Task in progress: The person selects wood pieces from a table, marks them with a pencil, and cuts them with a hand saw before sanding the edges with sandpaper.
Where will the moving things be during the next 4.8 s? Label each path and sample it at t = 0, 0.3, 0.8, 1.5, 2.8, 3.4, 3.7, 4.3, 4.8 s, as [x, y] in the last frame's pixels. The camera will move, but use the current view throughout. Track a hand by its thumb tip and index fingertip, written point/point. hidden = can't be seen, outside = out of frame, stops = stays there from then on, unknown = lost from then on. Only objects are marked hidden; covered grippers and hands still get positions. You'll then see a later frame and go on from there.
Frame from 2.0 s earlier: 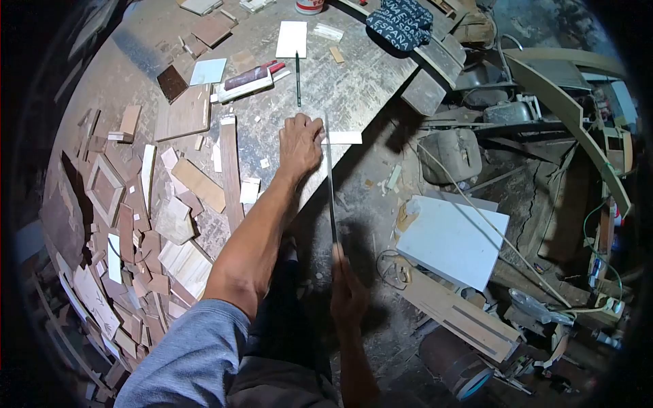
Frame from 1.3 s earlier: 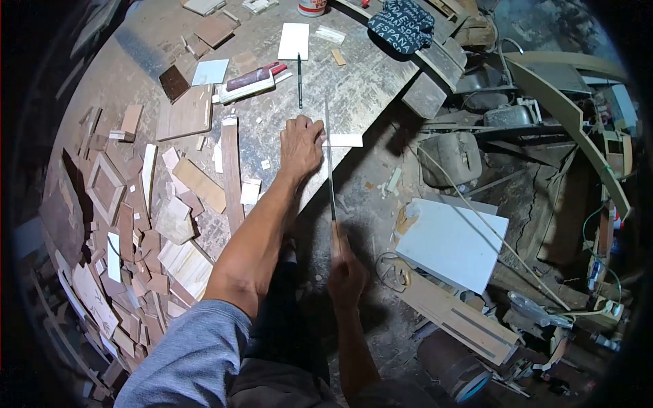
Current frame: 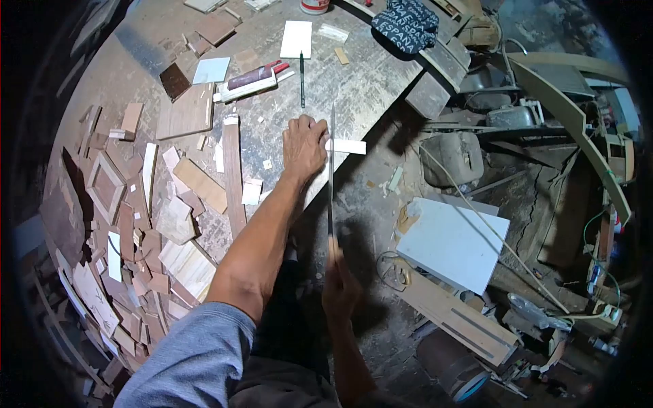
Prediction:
hand saw with wooden handle: [331, 196] [331, 199] [328, 229] [329, 209] [332, 235] [332, 247] [376, 242] [372, 81] [354, 70]
thin white wood strip: [343, 146] [343, 142] [338, 173] [340, 172] [340, 166] [339, 167] [336, 166] [332, 158] [316, 140]
left hand: [325, 139]/[324, 133] [325, 136]/[323, 131] [313, 173]/[317, 166] [315, 141]/[307, 116] [318, 142]/[305, 115] [312, 141]/[304, 113] [308, 135]/[303, 114] [310, 164]/[310, 154] [306, 157]/[309, 152]
right hand: [332, 264]/[340, 250] [331, 269]/[338, 255] [332, 296]/[337, 283] [332, 284]/[337, 270] [341, 298]/[343, 282] [342, 318]/[347, 303] [375, 321]/[384, 304] [374, 129]/[381, 109] [459, 48]/[407, 37]

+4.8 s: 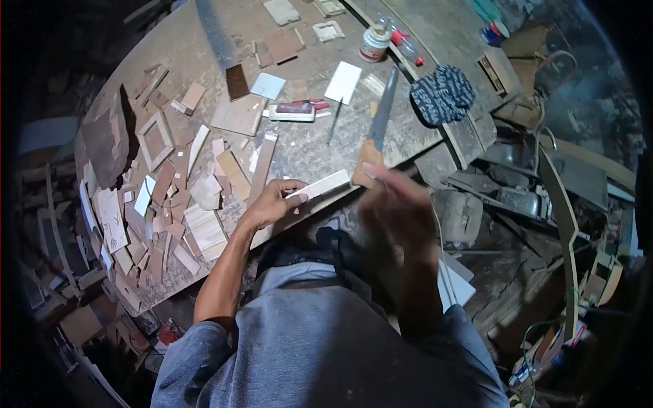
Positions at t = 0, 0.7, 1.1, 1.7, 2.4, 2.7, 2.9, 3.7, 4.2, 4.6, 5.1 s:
thin white wood strip: [317, 188] [299, 231] [309, 223] [277, 220] [258, 201] [269, 185] [276, 173] [280, 174] [280, 153] [324, 114] [304, 104]
short white wood strip: hidden hidden hidden [332, 215] [293, 197] [299, 179] [306, 168] [303, 165] [322, 161] stops
left hand: [307, 197]/[311, 193] [299, 233]/[306, 228] [306, 228]/[305, 225] [273, 211]/[285, 193] [253, 192]/[256, 179] [267, 174]/[268, 161] [276, 163]/[275, 148] [279, 163]/[279, 150] [270, 154]/[267, 152] [289, 122]/[286, 131] [285, 112]/[280, 114]
right hand: [370, 203]/[354, 182] [314, 242]/[317, 227] [316, 229]/[324, 229] [320, 219]/[317, 197] [277, 194]/[281, 180] [280, 176]/[282, 160] [288, 162]/[288, 146] [288, 159]/[286, 148] [311, 168]/[309, 146] [318, 118]/[317, 119] [316, 99]/[313, 104]

